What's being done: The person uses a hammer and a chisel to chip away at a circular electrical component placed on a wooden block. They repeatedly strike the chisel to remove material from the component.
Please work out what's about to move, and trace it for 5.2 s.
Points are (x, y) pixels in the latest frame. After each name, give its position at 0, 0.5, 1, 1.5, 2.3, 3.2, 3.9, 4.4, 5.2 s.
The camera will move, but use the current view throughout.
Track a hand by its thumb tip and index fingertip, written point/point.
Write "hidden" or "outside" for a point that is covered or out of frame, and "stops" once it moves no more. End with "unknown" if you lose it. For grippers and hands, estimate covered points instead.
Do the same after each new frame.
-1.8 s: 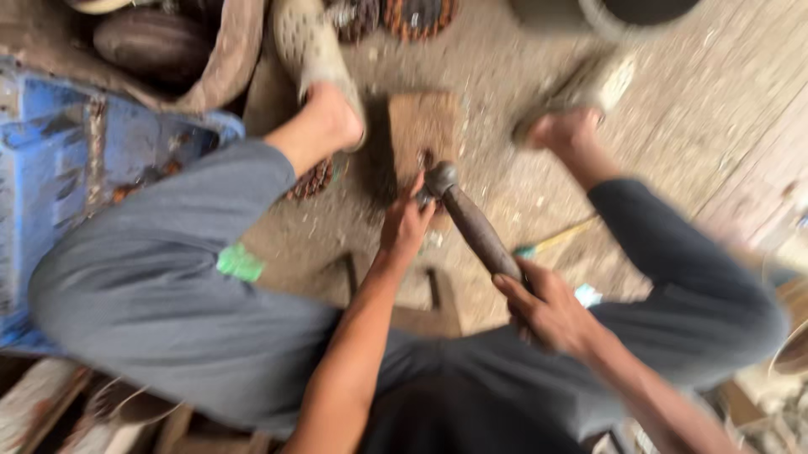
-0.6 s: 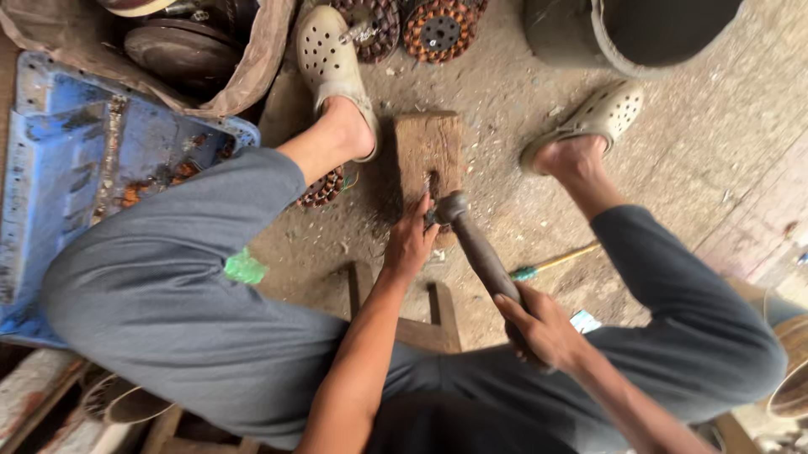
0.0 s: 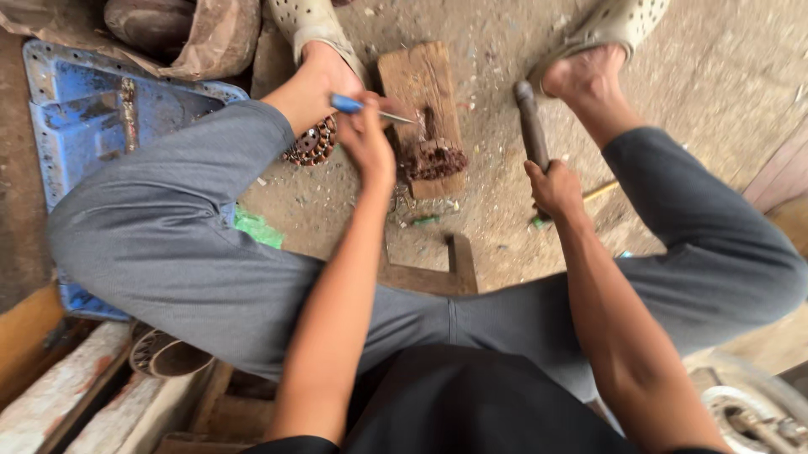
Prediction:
ball-peen hammer with wooden handle: (534, 139) (508, 164) stops
blue-handled chisel: (369, 111) (457, 190) (491, 189) (470, 199) (456, 187) (468, 169) (529, 192) (513, 205) (511, 187)
round stator with frayed dark copper windings: (433, 160) (433, 160) (429, 162) (442, 171) (439, 169) (436, 162) (428, 161) (428, 161) (431, 122)
left hand: (372, 101)/(373, 97) (454, 196)/(444, 192) (395, 175)/(391, 140) (414, 187)/(417, 167) (405, 181)/(410, 161) (416, 170)/(419, 146) (395, 152)/(403, 126) (393, 166)/(407, 139) (397, 129)/(396, 92)
right hand: (526, 162)/(539, 178) (475, 191)/(466, 162) (501, 202)/(494, 184) (482, 218)/(474, 202) (475, 207)/(463, 188) (474, 173)/(473, 168) (534, 200)/(537, 184) (520, 204)/(522, 200) (520, 190)/(519, 182)

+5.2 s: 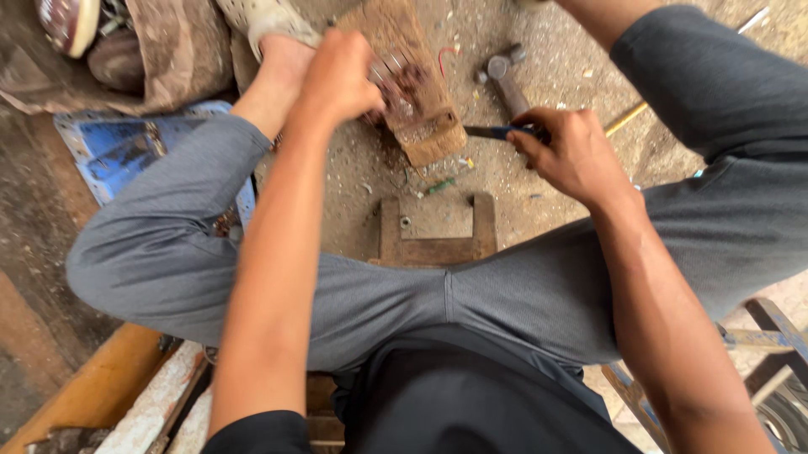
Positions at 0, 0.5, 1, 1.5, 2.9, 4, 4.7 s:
blue-handled chisel: (505, 134) (511, 133) (508, 136) (517, 121) (518, 109) (524, 116) (519, 131)
round stator with frayed dark copper windings: (394, 86) hidden hidden hidden hidden hidden outside
round stator with copper coils: hidden hidden hidden hidden outside (447, 182) (445, 195)
left hand: (376, 100)/(364, 62) (325, 17)/outside unknown
right hand: (514, 134)/(516, 125) (517, 136)/(520, 128) (517, 141)/(520, 132) (532, 124)/(536, 115) (535, 113)/(538, 100) (533, 122)/(536, 109) (529, 140)/(532, 131)

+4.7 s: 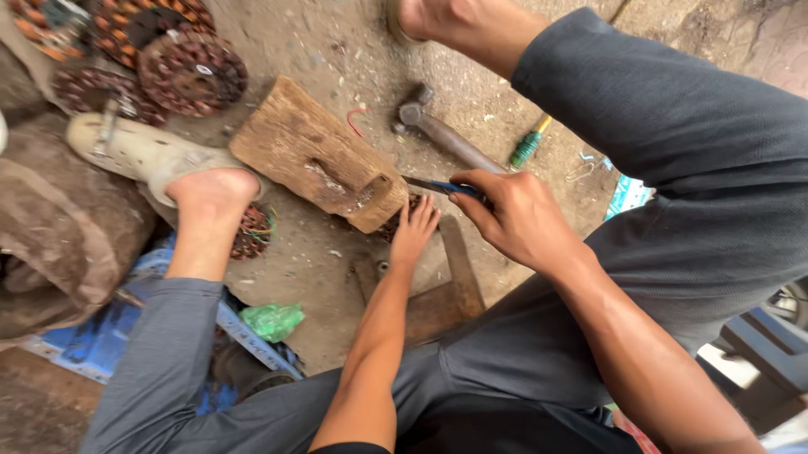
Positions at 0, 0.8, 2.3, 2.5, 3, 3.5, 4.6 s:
blue-handled chisel: (446, 188) (436, 188) (434, 179) (413, 178) (367, 191) (371, 193) (374, 197)
round stator with copper coils: (407, 217) (423, 232) (348, 192) (350, 176) (356, 173) (362, 164) (367, 168)
left hand: (428, 227)/(446, 198) (423, 268)/(433, 197) (323, 196)/(294, 166) (328, 182)/(305, 152) (335, 173)/(326, 142) (342, 160)/(338, 141) (359, 156)/(351, 133)
right hand: (458, 197)/(459, 181) (454, 194)/(450, 174) (436, 185)/(429, 164) (423, 191)/(411, 171) (393, 203)/(379, 189) (396, 202)/(385, 193) (408, 220)/(388, 203)

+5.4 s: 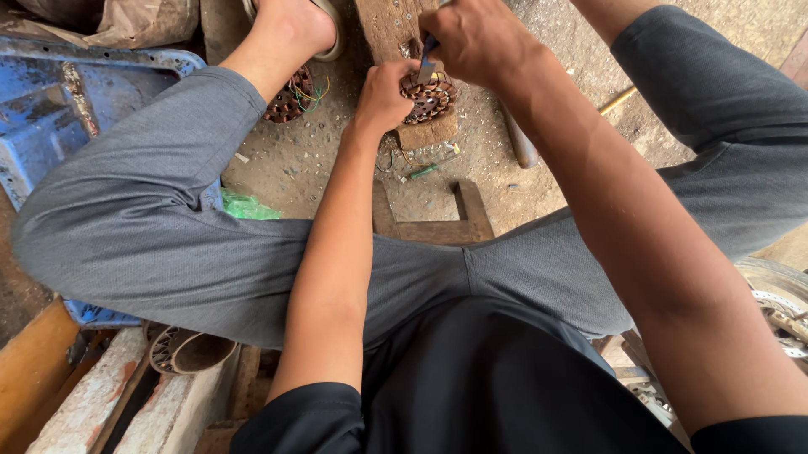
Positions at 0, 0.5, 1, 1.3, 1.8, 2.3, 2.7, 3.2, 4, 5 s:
ball-peen hammer with wooden handle: (518, 132) (518, 132) (518, 132) (518, 132) (545, 3) outside (486, 13) outside outside (710, 101)
blue-handled chisel: (428, 57) (422, 54) (400, 71) (400, 90) (406, 102) (427, 90) (436, 106) (433, 99) (429, 108) (405, 91)
round stator with copper coils: (427, 98) (426, 103) (418, 112) (427, 114) stops
left hand: (411, 93)/(425, 66) (437, 71)/(426, 71) (411, 92)/(402, 92) (416, 102)/(413, 103) (421, 107)/(420, 106) (433, 96)/(422, 102) (435, 106)/(431, 109) (436, 110)/(427, 114) (440, 134)/(433, 121) (420, 101)/(415, 86)
right hand: (429, 35)/(440, 37) (429, 36)/(432, 37) (415, 70)/(416, 50) (503, 98)/(515, 105) (505, 92)/(513, 108) (531, 105)/(543, 128) (535, 119)/(548, 131) (557, 73)/(565, 103) (525, 112)/(537, 140) (724, 165)/(680, 197)

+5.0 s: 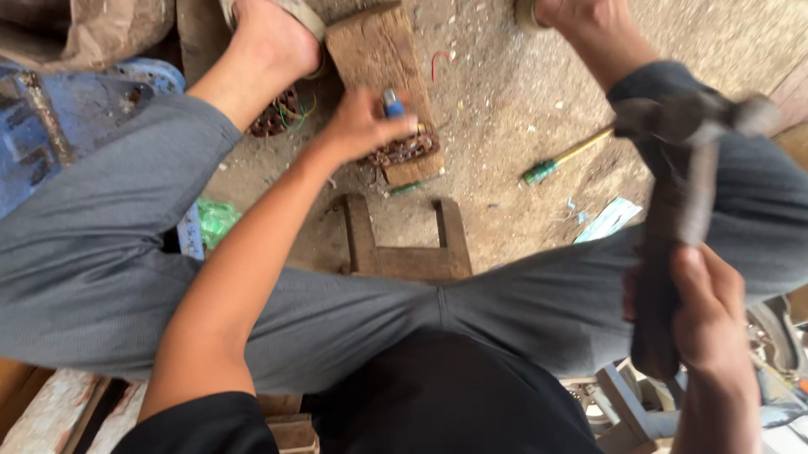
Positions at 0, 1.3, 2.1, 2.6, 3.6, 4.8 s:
ball-peen hammer with wooden handle: (678, 221) (712, 271) (707, 263) (491, 164) (598, 155) (633, 284)
blue-handled chisel: (394, 108) (385, 91) (424, 101) (409, 106) (414, 110) (383, 88)
left hand: (409, 122)/(404, 103) (386, 89)/(372, 76) (432, 103)/(422, 96) (421, 115)/(426, 98) (425, 119)/(423, 119) (401, 104)/(401, 95)
right hand: (685, 242)/(643, 259) (769, 302)/(697, 299) (758, 264)/(689, 270) (529, 162)/(517, 164) (633, 181)/(600, 187) (652, 274)/(606, 264)

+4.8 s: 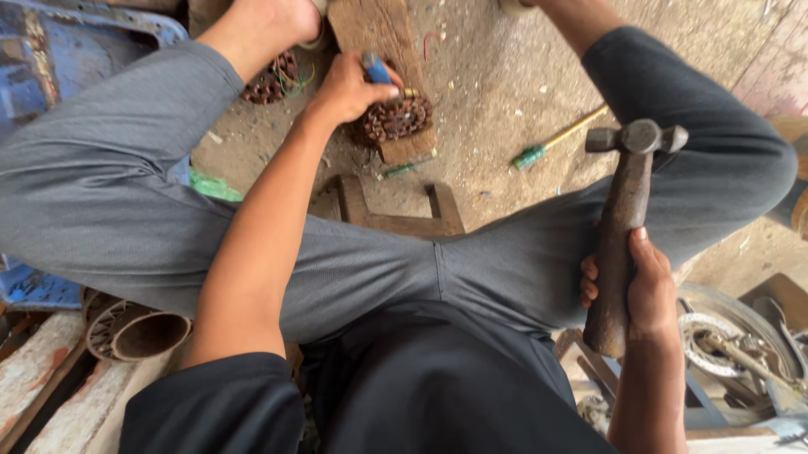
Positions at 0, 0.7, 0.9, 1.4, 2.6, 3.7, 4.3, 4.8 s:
ball-peen hammer with wooden handle: (625, 221) (569, 181) (495, 78) (450, 78) (512, 133) (462, 93) stops
blue-handled chisel: (379, 73) (395, 82) (397, 88) (410, 106) (398, 84) (414, 164) (442, 114) (413, 133)
round stator with copper coils: (398, 117) (398, 117) (398, 117) (398, 117) (398, 117) (398, 117) (403, 137) (400, 140)
left hand: (395, 89)/(395, 81) (408, 100)/(409, 97) (411, 104)/(411, 102) (418, 117)/(408, 123) (410, 100)/(399, 99) (390, 175)/(385, 174) (381, 154)/(378, 127) (378, 154)/(381, 134)
right hand: (643, 228)/(598, 229) (578, 183)/(560, 199) (507, 102)/(508, 121) (471, 97)/(491, 117) (520, 131)/(507, 155) (440, 184)/(404, 168) (432, 134)/(447, 130) (422, 136)/(426, 131)

